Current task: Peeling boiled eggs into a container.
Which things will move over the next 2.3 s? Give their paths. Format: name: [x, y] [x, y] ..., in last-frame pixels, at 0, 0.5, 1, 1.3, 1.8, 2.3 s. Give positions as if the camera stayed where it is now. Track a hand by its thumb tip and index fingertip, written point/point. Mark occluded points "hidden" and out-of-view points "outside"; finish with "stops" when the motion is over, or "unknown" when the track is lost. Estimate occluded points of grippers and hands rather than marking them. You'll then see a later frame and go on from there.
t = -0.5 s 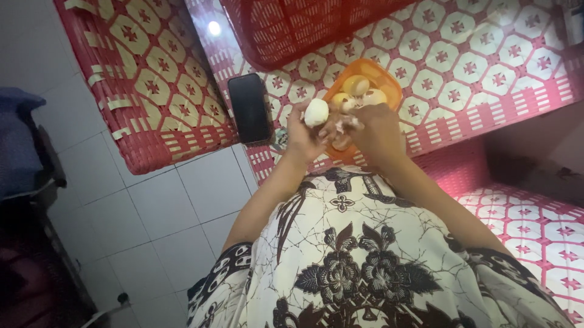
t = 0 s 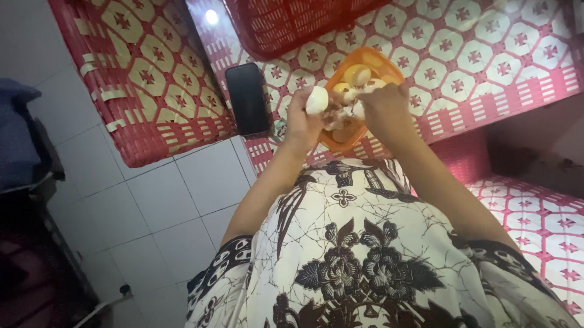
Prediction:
peeled white boiled egg: [317, 100] [321, 102] [328, 103] [329, 106] [324, 104] [319, 103]
left hand: [306, 89]/[327, 98] [313, 91]/[333, 90] [320, 91]/[335, 95] [319, 96]/[333, 94] [315, 94]/[334, 96] [307, 95]/[321, 87]
right hand: [367, 104]/[359, 100] [360, 110]/[355, 107] [345, 103]/[352, 93] [342, 118]/[348, 102] [355, 101]/[358, 103] [338, 118]/[337, 110]

